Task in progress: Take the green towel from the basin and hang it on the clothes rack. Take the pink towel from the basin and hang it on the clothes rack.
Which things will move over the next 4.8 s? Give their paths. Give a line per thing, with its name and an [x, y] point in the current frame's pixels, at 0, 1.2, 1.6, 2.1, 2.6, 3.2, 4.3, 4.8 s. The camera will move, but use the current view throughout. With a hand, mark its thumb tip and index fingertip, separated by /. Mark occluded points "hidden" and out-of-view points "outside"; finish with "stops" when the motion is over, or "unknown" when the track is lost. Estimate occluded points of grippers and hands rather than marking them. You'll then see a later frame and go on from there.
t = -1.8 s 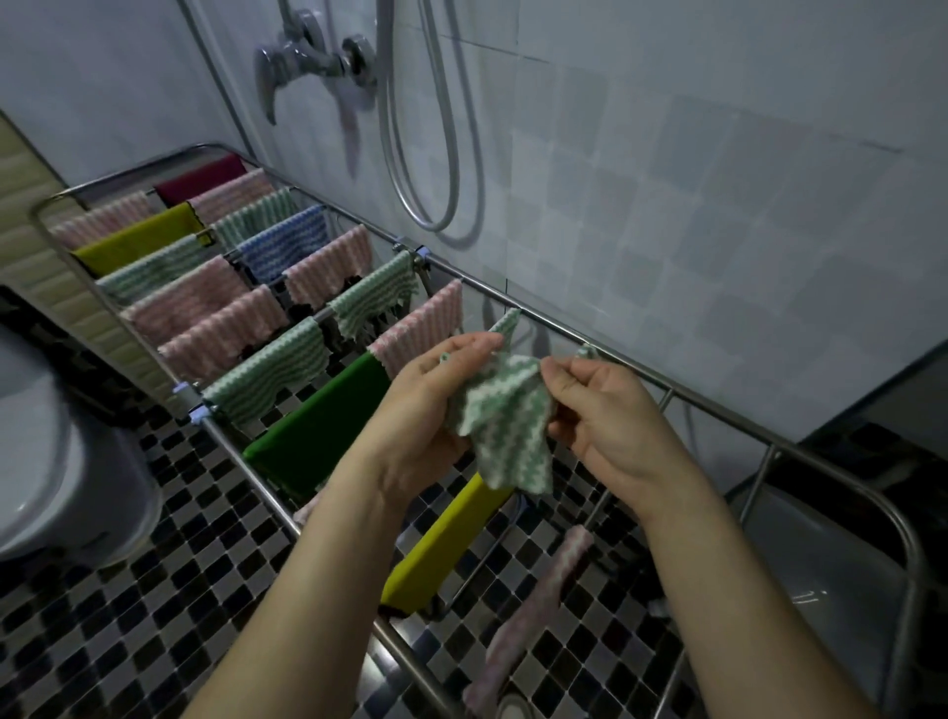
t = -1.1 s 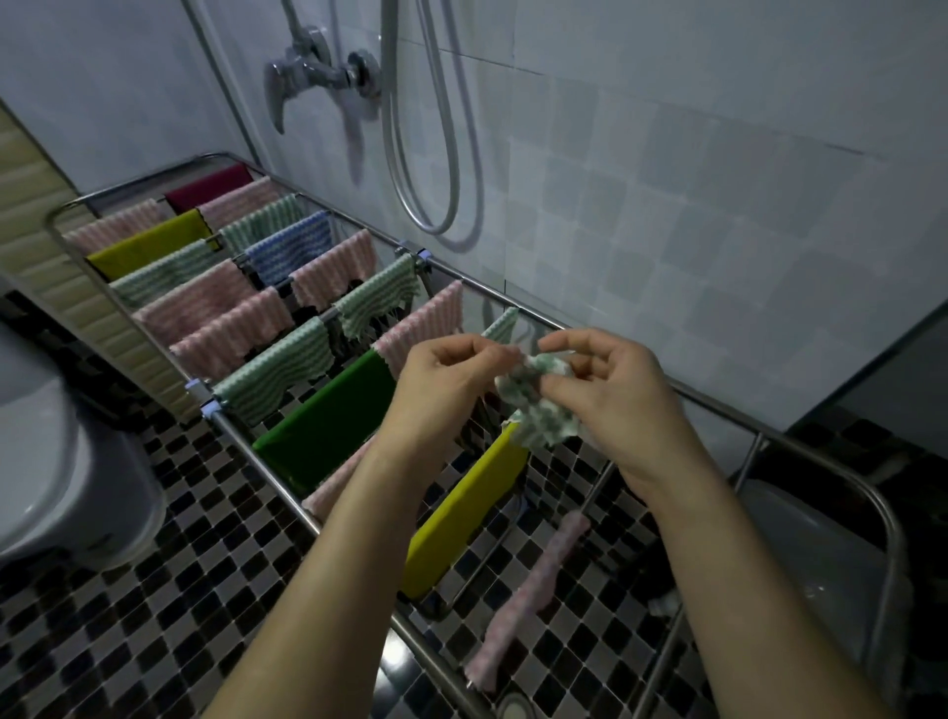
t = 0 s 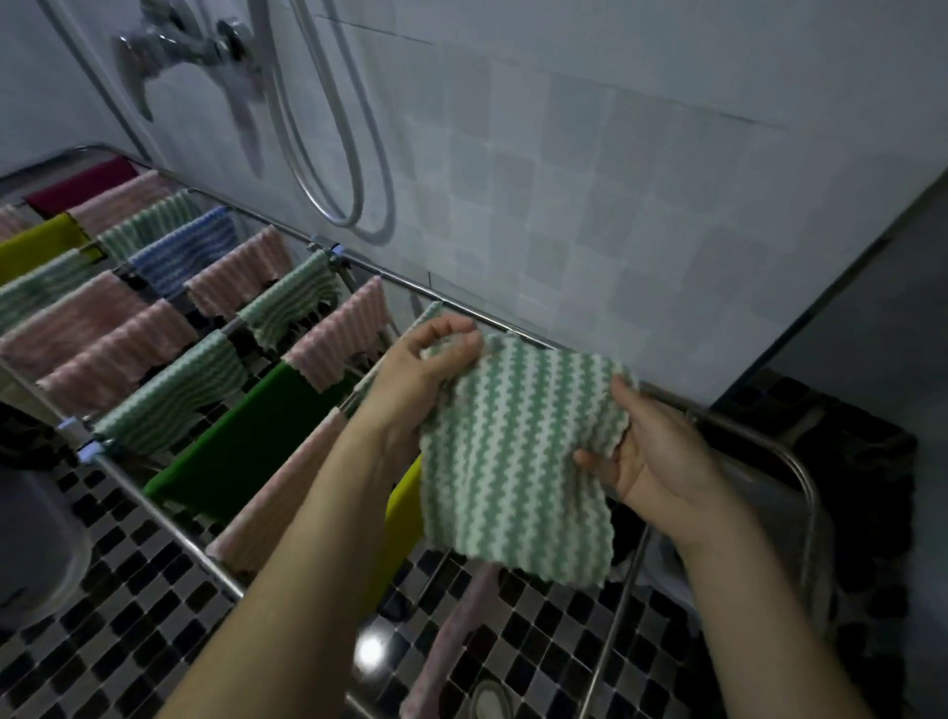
green and white striped towel: [518, 457] [555, 423] [570, 425] [559, 436] [535, 453] stops
left hand: [480, 350]/[480, 338] [525, 400]/[545, 353] [550, 466]/[556, 459] [536, 473]/[546, 473] [275, 535]/[295, 525] outside outside outside
right hand: [606, 378]/[569, 381] [560, 403]/[581, 408] [575, 397]/[585, 394] [588, 390]/[586, 384] [367, 417]/[345, 426] outside outside outside

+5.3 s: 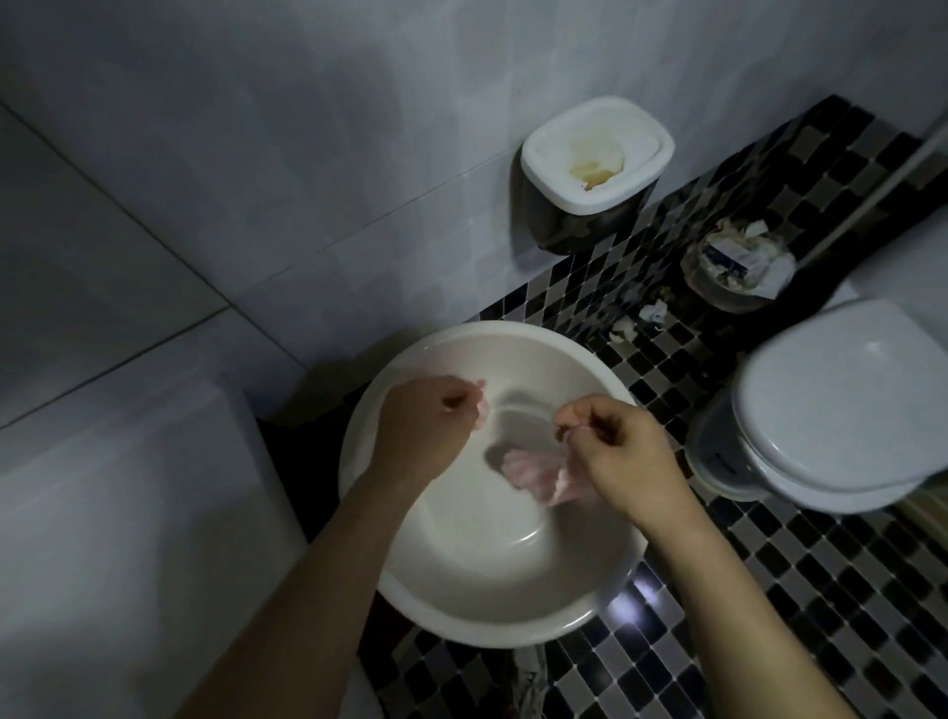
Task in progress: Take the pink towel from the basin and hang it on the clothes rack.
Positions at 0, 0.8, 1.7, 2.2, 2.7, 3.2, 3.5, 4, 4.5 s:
pink and white striped towel: [545, 474] outside hidden hidden hidden hidden hidden hidden hidden
pink and white striped towel: [478, 403] outside hidden hidden hidden hidden hidden hidden hidden
left hand: [473, 388]/[485, 403] [424, 513]/[433, 561] unknown
right hand: [574, 433]/[550, 419] [485, 596]/[456, 604] unknown

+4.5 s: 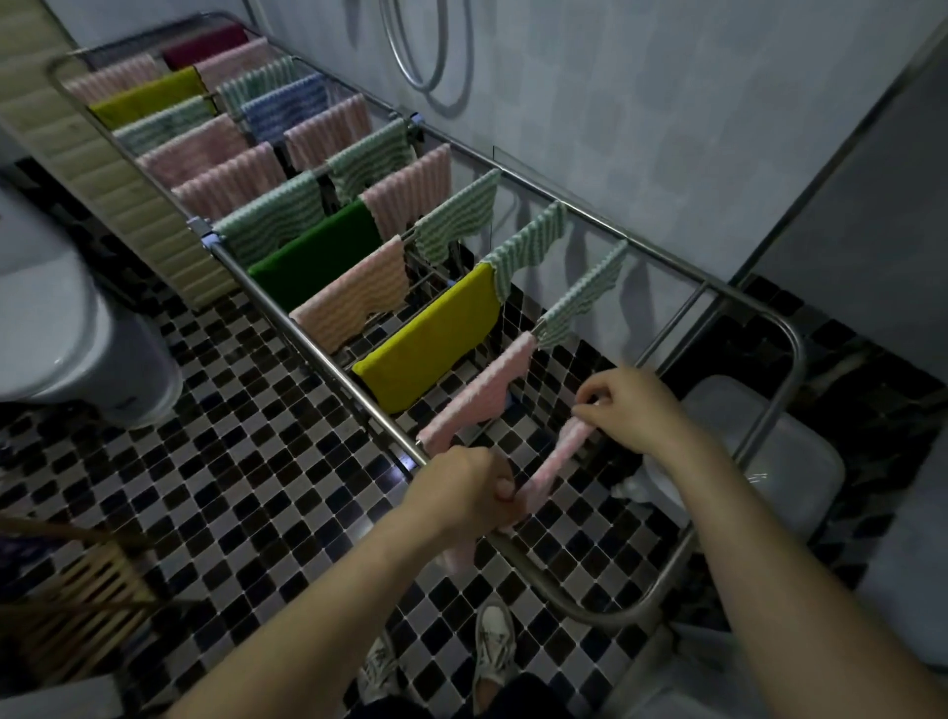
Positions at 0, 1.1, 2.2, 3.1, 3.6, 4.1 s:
pink and white striped towel: [552, 465] [534, 489] stops
pink and white striped towel: [458, 557] [422, 434] [685, 351] [670, 348] [672, 343] [656, 356]
left hand: [525, 496]/[508, 495] [400, 323]/[445, 330] [596, 302]/[645, 293] [640, 317]/[657, 294] [638, 364]/[643, 365] [602, 386]/[601, 384]
right hand: [574, 405]/[576, 399] [485, 411]/[466, 417] [750, 336]/[751, 328] [721, 323]/[732, 338] [709, 288]/[691, 324] [663, 300]/[663, 290]

